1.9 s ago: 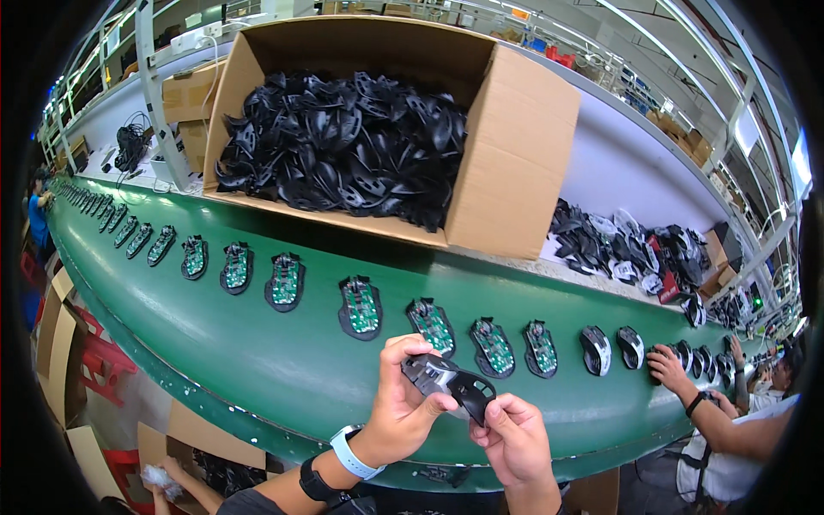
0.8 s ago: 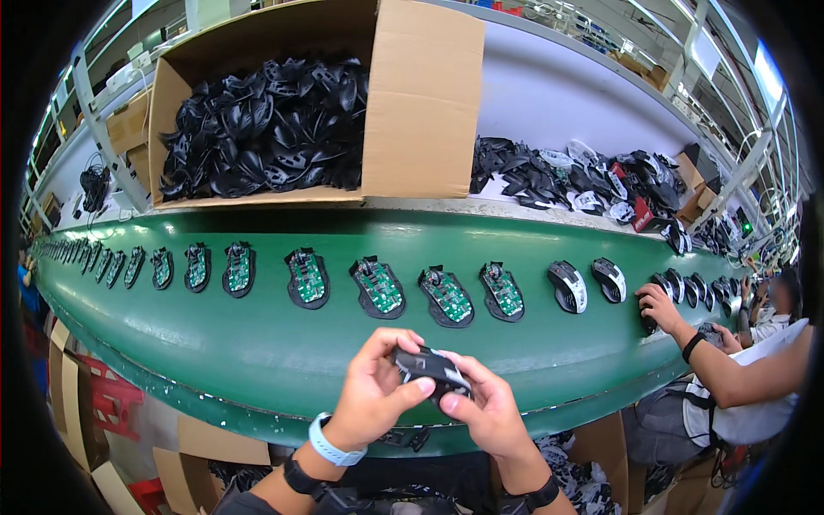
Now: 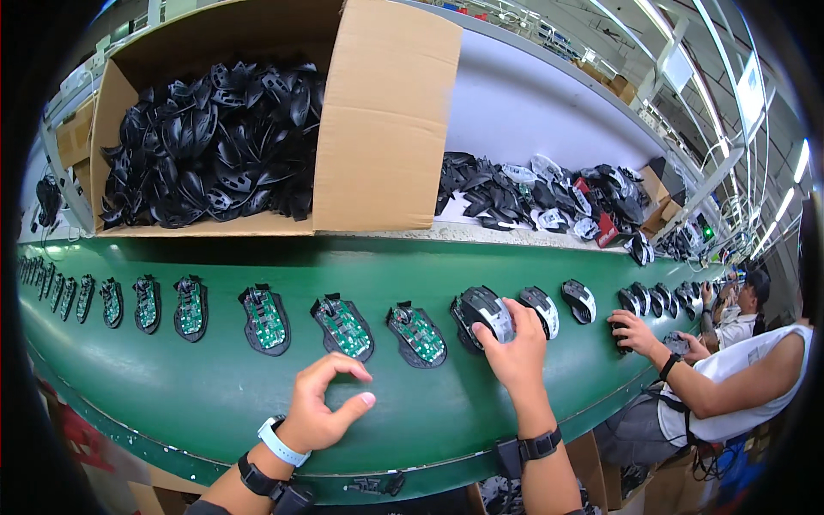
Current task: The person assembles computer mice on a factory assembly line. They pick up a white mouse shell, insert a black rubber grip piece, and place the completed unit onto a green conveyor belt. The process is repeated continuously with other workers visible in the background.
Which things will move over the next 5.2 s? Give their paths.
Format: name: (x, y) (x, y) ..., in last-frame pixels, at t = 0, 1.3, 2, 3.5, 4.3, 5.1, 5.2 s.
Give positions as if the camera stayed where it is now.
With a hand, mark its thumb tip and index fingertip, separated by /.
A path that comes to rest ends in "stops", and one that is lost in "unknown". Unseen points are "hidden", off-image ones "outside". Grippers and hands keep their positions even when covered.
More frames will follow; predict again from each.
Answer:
white and black mouse shell: (485, 315) (510, 321) stops
white and black mouse shell: hidden (506, 503) (384, 412) (343, 381) (351, 409) (294, 345) (289, 341)
black side grip piece: hidden hidden hidden (361, 395) (351, 444) hidden hidden
left hand: (371, 396)/(363, 376) (324, 421)/(315, 421) (384, 412)/(388, 364) (336, 373)/(353, 335) (313, 440)/(327, 386) (260, 325)/(312, 348) (259, 317)/(304, 336)
right hand: (482, 330)/(507, 307) (500, 512)/(509, 502) (453, 371)/(459, 352) (384, 386)/(370, 369) (353, 460)/(372, 364) (274, 340)/(248, 279) (259, 299)/(244, 245)

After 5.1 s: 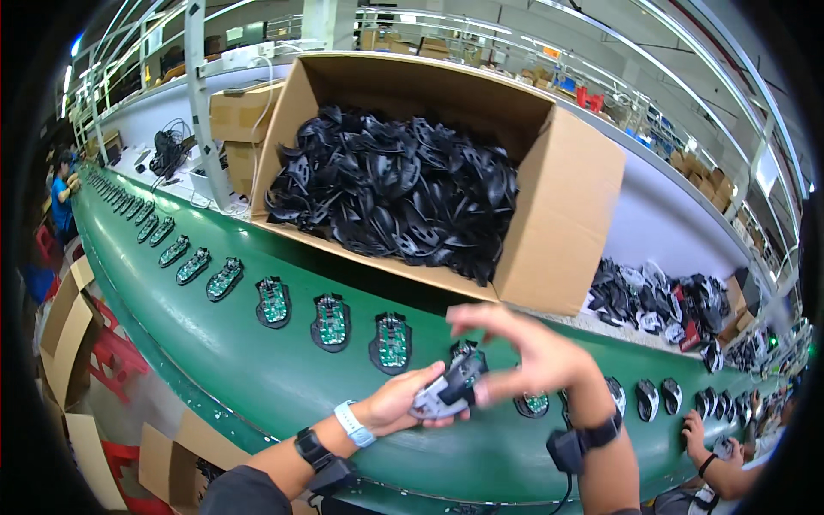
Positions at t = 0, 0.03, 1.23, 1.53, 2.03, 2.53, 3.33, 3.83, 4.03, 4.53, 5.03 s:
white and black mouse shell: (449, 385) (443, 381) (442, 388) (448, 395) (463, 415) outside (593, 401) (616, 405) stops
left hand: (430, 363)/(467, 391) (427, 356)/(461, 380) (445, 386)/(450, 342) (456, 402)/(460, 357) (477, 437)/(462, 383) outside/(474, 511) (502, 441)/(502, 426) (479, 437)/(473, 431) (477, 432)/(470, 423) (481, 424)/(476, 414) (503, 430)/(499, 423)
right hand: (467, 380)/(454, 327) (461, 345)/(451, 298) (481, 417)/(472, 390) (468, 410)/(467, 377) (476, 428)/(487, 404) outside/(504, 501) (589, 409)/(607, 389) outside outside outside outside

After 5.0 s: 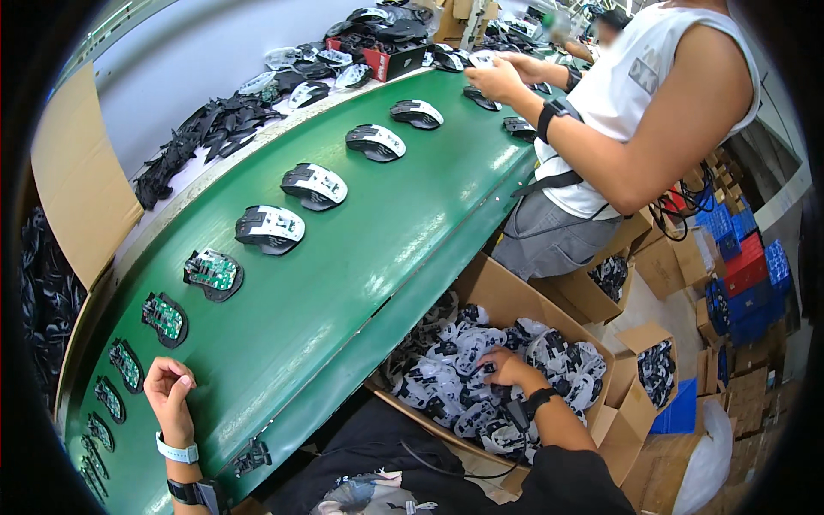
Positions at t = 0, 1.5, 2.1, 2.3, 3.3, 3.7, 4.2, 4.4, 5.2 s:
white and black mouse shell: (492, 367) (163, 367) (169, 371) (165, 374) (158, 469) (164, 483) (106, 409) (94, 413) (118, 414)
black side grip piece: hidden (156, 347) (158, 363) (163, 363) (168, 470) (170, 477) hidden hidden hidden
left hand: (186, 377)/(178, 374) (146, 370)/(153, 338) (152, 374)/(159, 344) (150, 374)/(160, 341) (152, 464)/(170, 437) (158, 479)/(163, 445) (111, 423)/(79, 394) (98, 419)/(78, 402) (121, 417)/(97, 370)
right hand: (485, 384)/(479, 363) (158, 359)/(145, 315) (162, 373)/(146, 333) (169, 377)/(150, 332) (172, 488)/(111, 443) (173, 506)/(118, 450) (131, 434)/(116, 389) (101, 416)/(83, 376) (134, 397)/(121, 397)

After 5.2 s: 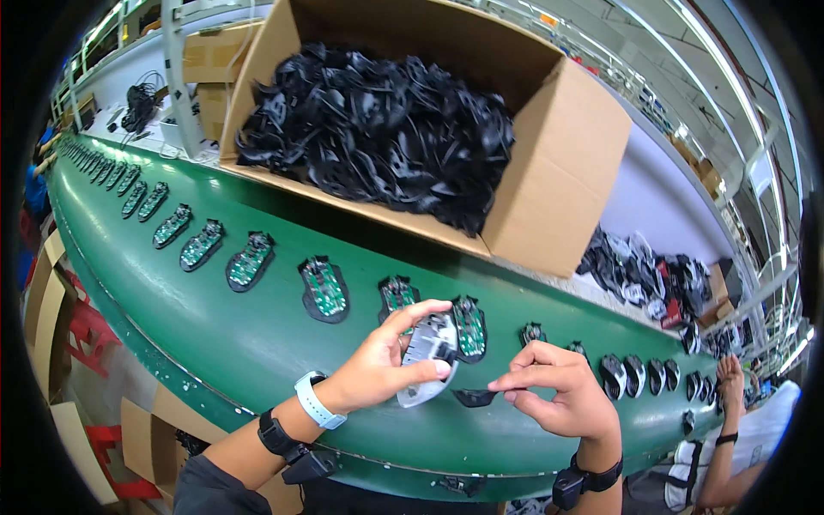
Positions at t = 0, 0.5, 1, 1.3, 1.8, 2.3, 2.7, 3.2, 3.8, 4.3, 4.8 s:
white and black mouse shell: (427, 358) (470, 392) (461, 387) (486, 411) (513, 412) (599, 367) (591, 366) (593, 365) (593, 369) (595, 369) (617, 373)
black side grip piece: (476, 397) (491, 407) (466, 418) (479, 435) (497, 426) hidden hidden hidden hidden hidden hidden
left hand: (446, 375)/(446, 304) (491, 432)/(489, 354) (457, 408)/(440, 356) (474, 427)/(462, 385) (494, 424)/(491, 389) (470, 409)/(469, 395) (462, 403)/(460, 390) (451, 392)/(448, 383) (450, 392)/(445, 383) (447, 392)/(441, 381) (433, 385)/(425, 379)
right hand: (513, 399)/(503, 387) (500, 401)/(512, 376) (455, 427)/(467, 371) (471, 446)/(488, 396) (504, 439)/(524, 403) (598, 374)/(616, 362) (589, 379)/(607, 361) (589, 379)/(602, 355) (590, 382)/(595, 363) (587, 385)/(590, 365) outside

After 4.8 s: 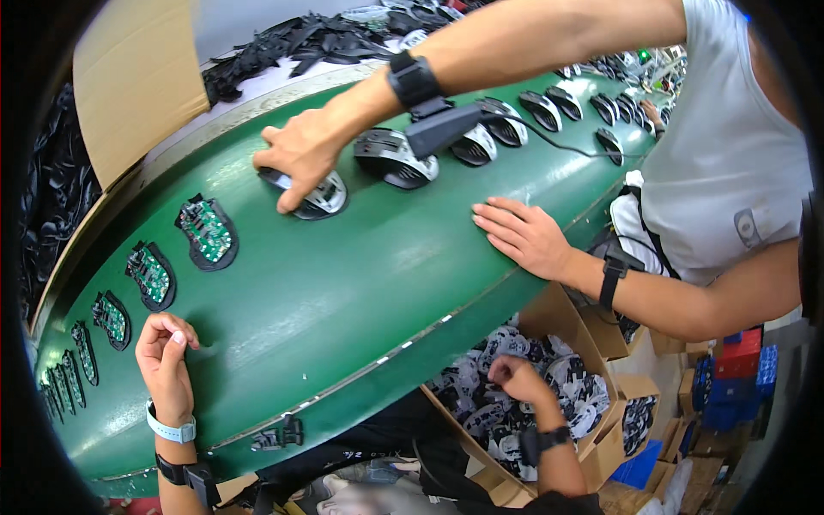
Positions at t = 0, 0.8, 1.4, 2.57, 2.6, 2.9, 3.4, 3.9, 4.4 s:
white and black mouse shell: hidden (460, 380) (200, 293) (231, 303) (230, 310) (246, 339) (208, 292) (177, 250) (175, 251)
black side grip piece: hidden hidden (342, 66) (222, 302) (221, 309) (243, 359) hidden hidden hidden
left hand: (180, 332)/(176, 331) (348, 428)/(316, 360) (167, 295)/(188, 250) (182, 284)/(210, 247) (181, 289)/(210, 250) (200, 305)/(241, 277) (167, 302)/(185, 233) (142, 260)/(138, 230) (147, 261)/(137, 238)
right hand: (493, 388)/(494, 371) (489, 430)/(491, 374) (329, 78)/(345, 68) (222, 348)/(169, 246) (225, 357)/(166, 250) (238, 382)/(182, 300) (175, 303)/(149, 217) (114, 142)/(115, 138) (115, 142)/(117, 137)

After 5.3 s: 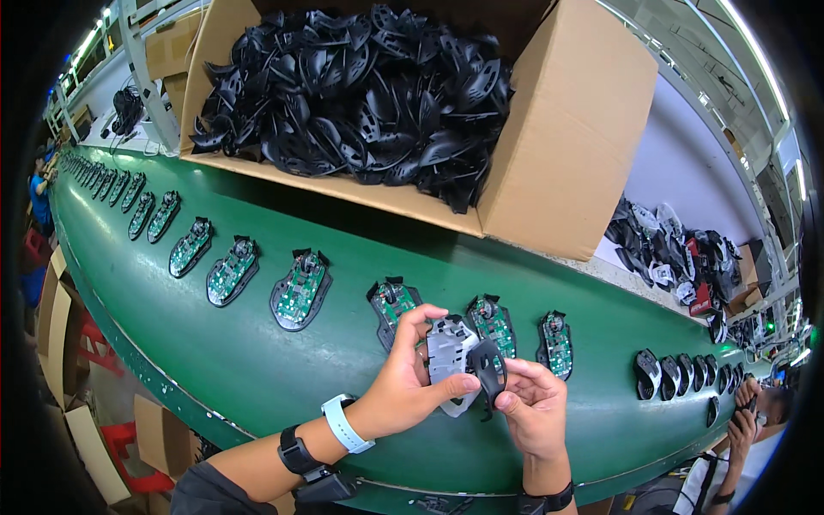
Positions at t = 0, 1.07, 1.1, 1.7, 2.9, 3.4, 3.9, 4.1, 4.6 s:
white and black mouse shell: (452, 363) (454, 369) (453, 372) (463, 418) (580, 354) stops
white and black mouse shell: hidden hidden hidden hidden hidden (529, 504) outside (487, 460) (422, 396)
black side grip piece: (488, 372) (456, 381) (459, 384) (472, 446) hidden hidden hidden hidden hidden
left hand: (475, 384)/(443, 309) (463, 384)/(426, 330) (464, 390)/(428, 333) (456, 446)/(464, 406) (450, 413)/(449, 396) (440, 412)/(428, 403) outside/(527, 513) (491, 441)/(497, 400) (421, 393)/(425, 332)
right hand: (495, 397)/(507, 359) (451, 406)/(465, 349) (449, 410)/(462, 349) (467, 453)/(486, 401) (597, 413)/(626, 395) (519, 505)/(534, 506) outside (529, 502)/(545, 486) (623, 278)/(630, 273)

